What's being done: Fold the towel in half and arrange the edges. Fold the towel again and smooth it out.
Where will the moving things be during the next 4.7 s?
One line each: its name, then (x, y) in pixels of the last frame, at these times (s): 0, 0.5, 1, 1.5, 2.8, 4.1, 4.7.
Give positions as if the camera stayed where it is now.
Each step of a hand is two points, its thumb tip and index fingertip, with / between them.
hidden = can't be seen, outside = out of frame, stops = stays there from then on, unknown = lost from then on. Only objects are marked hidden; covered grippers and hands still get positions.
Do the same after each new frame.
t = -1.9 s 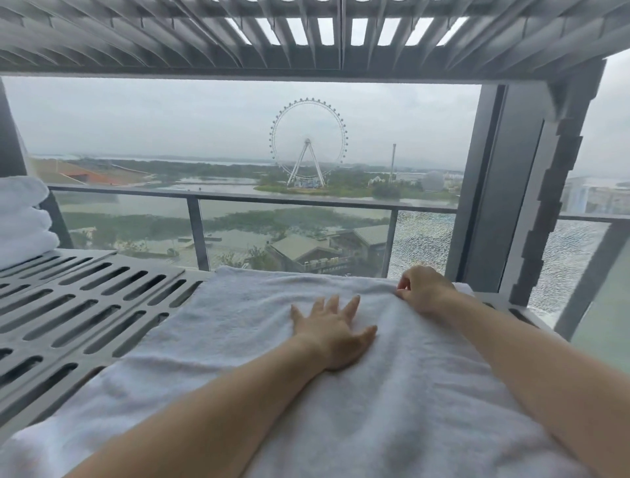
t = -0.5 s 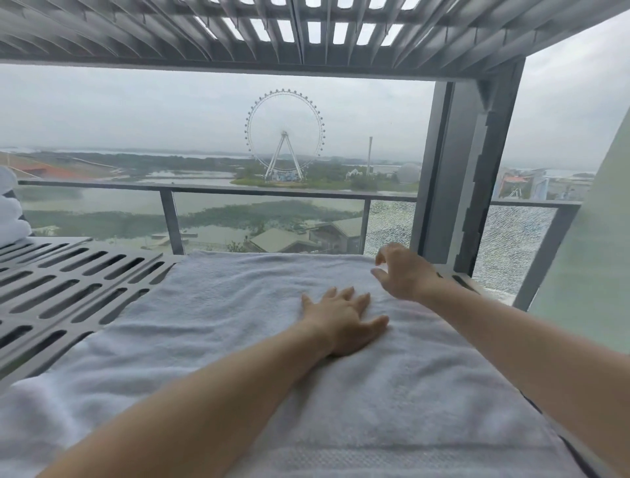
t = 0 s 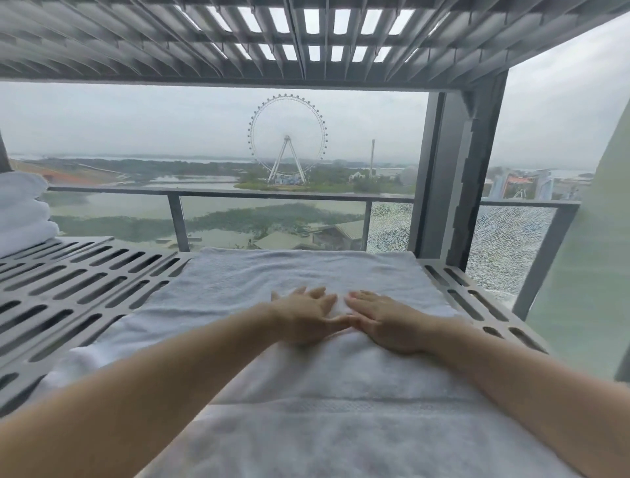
white towel: (305, 320) (305, 320) (305, 320) (294, 321) (306, 307) (305, 305) (299, 315)
left hand: (352, 313)/(335, 289) (207, 375)/(216, 334) outside/(196, 458) (79, 434)/(125, 422) (185, 282)/(196, 288) (219, 373)/(236, 338) (159, 380)/(208, 338)
right hand: (346, 310)/(342, 292) (314, 369)/(306, 337) outside/(293, 473) outside/(314, 453) (360, 284)/(350, 292) (325, 377)/(324, 333) (248, 393)/(257, 345)

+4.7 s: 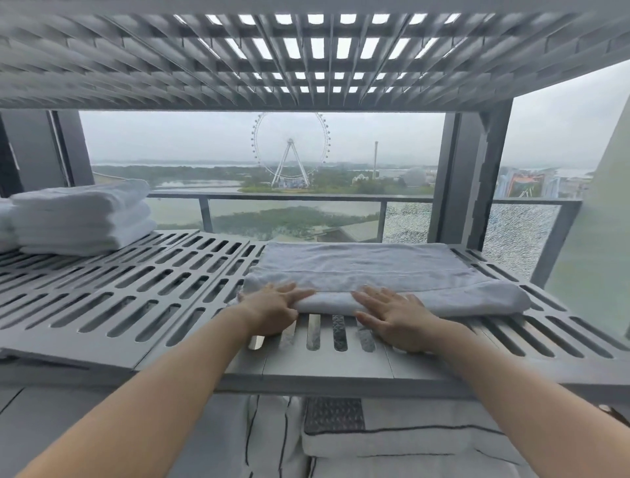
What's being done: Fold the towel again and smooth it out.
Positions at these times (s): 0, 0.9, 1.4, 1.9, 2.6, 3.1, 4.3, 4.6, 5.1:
left hand: (295, 311)/(317, 288) (424, 277)/(418, 273) (408, 268)/(396, 268) (405, 280)/(403, 273) (321, 262)/(309, 268) (337, 261)/(334, 261) (317, 274)/(307, 266) (320, 271)/(320, 257) (332, 275)/(330, 262)
right hand: (356, 315)/(350, 292) (452, 276)/(447, 269) (487, 282)/(475, 256) (410, 282)/(399, 272) (395, 263)/(415, 277) (383, 262)/(393, 267) (397, 272)/(407, 267) (396, 269)/(404, 263) (379, 280)/(366, 266)

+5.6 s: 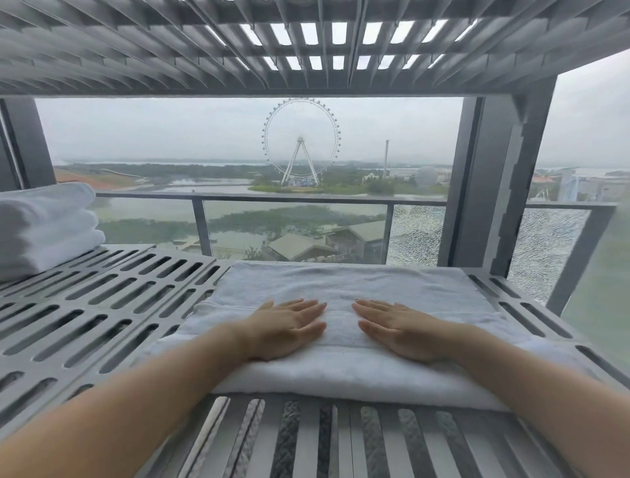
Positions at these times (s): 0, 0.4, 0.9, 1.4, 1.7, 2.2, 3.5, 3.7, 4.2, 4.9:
white towel: (343, 325) (343, 325) (342, 325) (345, 323) (346, 325) (344, 323) (344, 323) (340, 320) (333, 324) (365, 370)
left hand: (324, 321)/(328, 300) (314, 312)/(306, 308) (310, 309)/(293, 302) (312, 308)/(300, 296) (314, 311)/(331, 300) (328, 307)/(343, 286) (292, 269)/(303, 255) (297, 269)/(299, 263) (290, 262)/(275, 247) (202, 384)/(214, 371)
right hand: (359, 323)/(350, 302) (376, 311)/(389, 314) (380, 311)/(402, 308) (384, 313)/(397, 301) (381, 314)/(391, 303) (358, 313)/(352, 302) (392, 280)/(371, 256) (388, 282)/(378, 256) (415, 265)/(428, 257) (501, 367)/(480, 359)

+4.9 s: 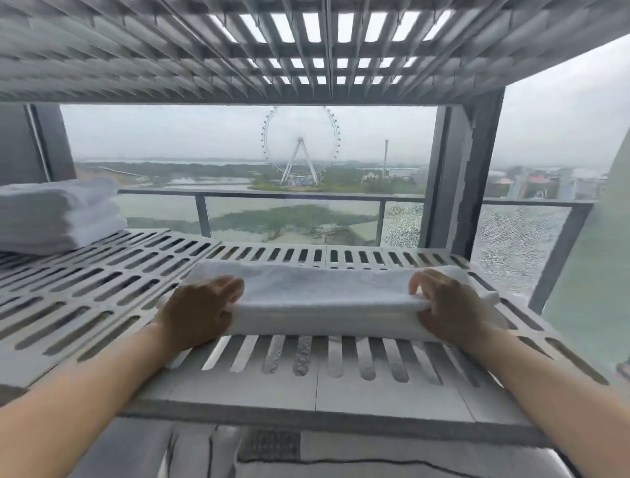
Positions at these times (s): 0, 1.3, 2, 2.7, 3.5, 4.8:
white towel: (330, 298) (327, 279) (324, 285) (322, 286) (316, 288) (337, 284)
left hand: (218, 314)/(227, 302) (337, 294)/(335, 285) (343, 314)/(329, 286) (353, 283)/(327, 298) (390, 288)/(393, 269) (232, 292)/(228, 274)
right hand: (430, 304)/(415, 298) (388, 293)/(399, 291) (372, 302)/(379, 298) (383, 306)/(382, 284) (400, 284)/(407, 266) (248, 293)/(254, 277)

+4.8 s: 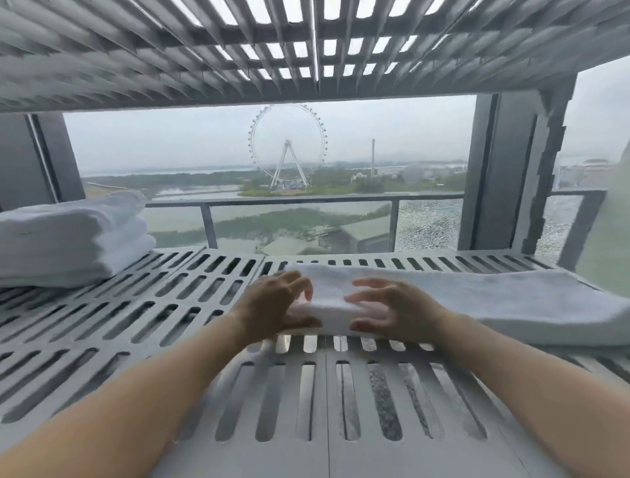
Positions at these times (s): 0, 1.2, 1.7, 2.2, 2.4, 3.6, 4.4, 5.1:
white towel: (448, 304) (425, 296) (432, 304) (429, 304) (429, 304) (422, 306) stops
left hand: (323, 321)/(308, 298) (293, 311)/(307, 291) (335, 281)/(351, 271) (343, 292)/(328, 268) (339, 288)/(330, 274) (280, 268)/(286, 272) (270, 274)/(280, 273) (299, 297)/(301, 279)
right hand: (349, 322)/(342, 300) (331, 319)/(323, 285) (366, 272)/(353, 269) (350, 281)/(351, 265) (348, 282)/(348, 265) (299, 300)/(298, 275) (299, 301)/(296, 279) (352, 281)/(350, 272)

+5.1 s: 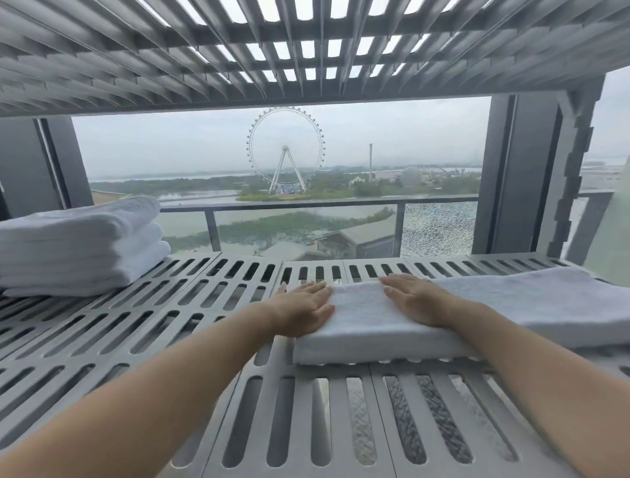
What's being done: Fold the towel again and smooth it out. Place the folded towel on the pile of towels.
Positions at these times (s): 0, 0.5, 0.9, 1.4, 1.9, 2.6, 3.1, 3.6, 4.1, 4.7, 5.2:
white towel: (468, 315) (468, 315) (468, 315) (468, 315) (468, 315) (489, 316) (488, 320) (495, 321) (502, 323) (489, 319) (441, 318)
left hand: (330, 305)/(329, 285) (393, 315)/(393, 291) (488, 299)/(467, 281) (526, 300)/(515, 281) (521, 320)/(487, 295) (421, 333)/(407, 323) (425, 332)/(409, 322) (446, 366)/(412, 342) (454, 366)/(421, 336) (449, 307)/(422, 330) (507, 296)/(478, 281)
right hand: (384, 288)/(379, 278) (457, 290)/(452, 276) (484, 296)/(471, 278) (540, 296)/(518, 279) (547, 300)/(526, 283) (475, 326)/(481, 324) (473, 342)/(479, 324) (473, 349)/(495, 334) (484, 370)/(477, 333) (506, 306)/(487, 307) (586, 301)/(578, 296)

